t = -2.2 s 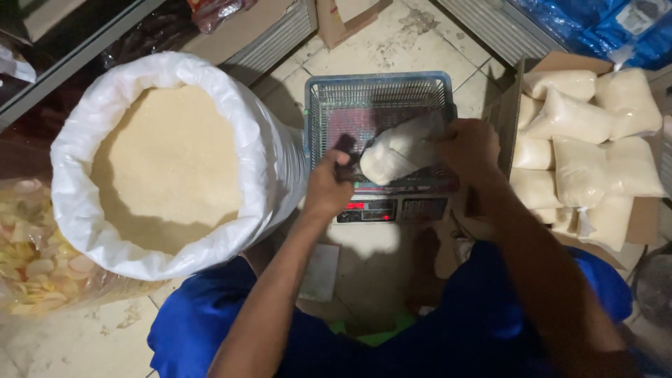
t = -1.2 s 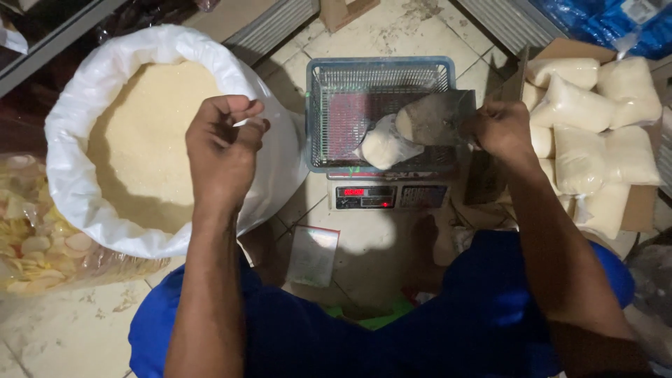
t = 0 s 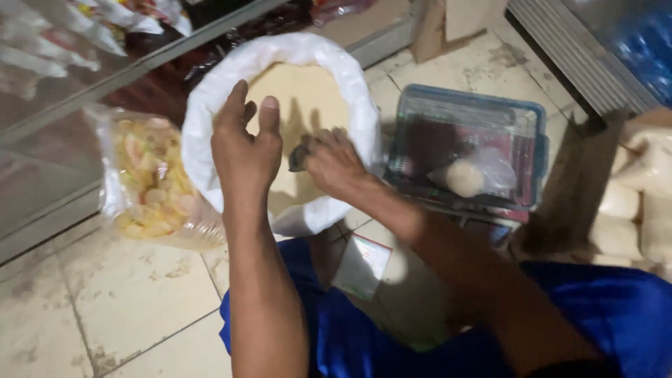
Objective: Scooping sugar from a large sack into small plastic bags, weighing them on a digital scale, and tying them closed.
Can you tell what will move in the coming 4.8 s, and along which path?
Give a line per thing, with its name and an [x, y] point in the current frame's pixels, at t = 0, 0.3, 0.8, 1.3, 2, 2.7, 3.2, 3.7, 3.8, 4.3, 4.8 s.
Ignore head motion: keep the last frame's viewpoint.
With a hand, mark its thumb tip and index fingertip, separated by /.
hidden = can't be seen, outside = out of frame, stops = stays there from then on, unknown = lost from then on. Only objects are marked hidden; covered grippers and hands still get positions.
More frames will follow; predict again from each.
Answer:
small clear plastic bag of sugar: [472, 175] [472, 175] [472, 175] [473, 172] [380, 104] [285, 163] [266, 157] [270, 153] [269, 155] [311, 175] [356, 170]
left hand: [268, 108]/[245, 92] [293, 104]/[269, 54] [486, 120]/[464, 116] [457, 156]/[455, 152] [356, 36]/[351, 27] [236, 127]/[247, 136] [224, 98]/[243, 98] [300, 179]/[268, 136] [311, 181]/[285, 145] [342, 172]/[341, 147] [365, 159]/[351, 156]
right hand: [313, 163]/[306, 159] [454, 104]/[457, 109] [513, 160]/[515, 153] [472, 183]/[477, 167] [390, 28]/[377, 24] [295, 70]/[276, 76] [269, 166]/[263, 130] [248, 134]/[281, 125] [257, 145]/[280, 138] [301, 151]/[291, 153] [339, 111]/[337, 126]

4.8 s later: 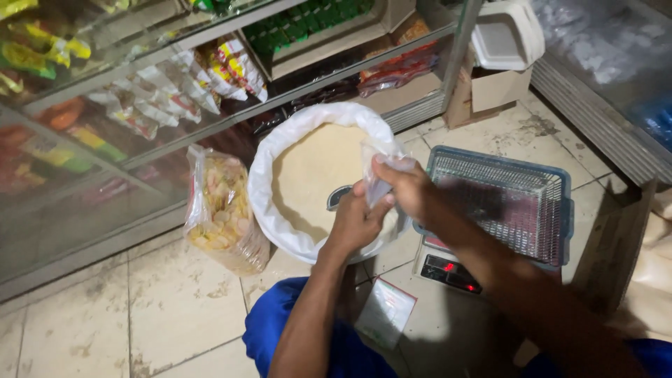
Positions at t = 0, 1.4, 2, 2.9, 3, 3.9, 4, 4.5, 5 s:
small clear plastic bag of sugar: [384, 205] [387, 222] [382, 221] [395, 230] [382, 230] [387, 236] [389, 236] [392, 237] [401, 235]
left hand: [392, 198]/[382, 196] [394, 212]/[385, 206] [387, 216]/[384, 216] [363, 193]/[378, 214] [346, 185]/[363, 201] [383, 217]/[373, 234] [387, 219]/[379, 235] [397, 218]/[392, 224] [408, 226]/[396, 231]
right hand: [373, 161]/[371, 172] [391, 205]/[396, 204] [403, 200]/[395, 207] [418, 218]/[386, 232] [409, 234]/[402, 226] [388, 204]/[359, 192] [384, 208]/[375, 200] [395, 216]/[383, 199] [416, 209]/[414, 217]

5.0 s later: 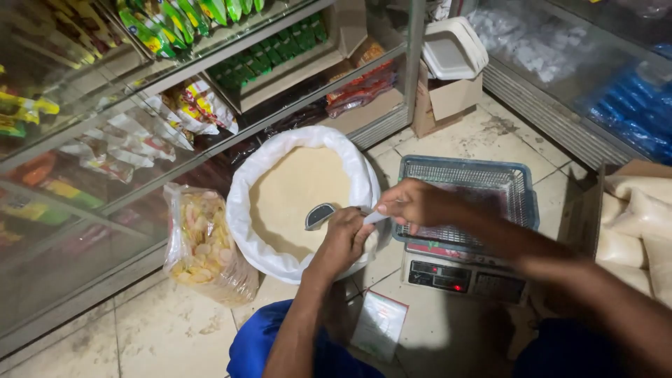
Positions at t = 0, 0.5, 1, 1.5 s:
small clear plastic bag of sugar: [370, 235] [367, 204] [355, 285] [353, 245]
left hand: [375, 226]/[366, 233] [355, 207]/[363, 199] [333, 223]/[341, 227] [332, 223]/[338, 201]
right hand: [383, 210]/[382, 218] [376, 240]/[375, 234] [349, 221]/[344, 225] [351, 218]/[339, 211]

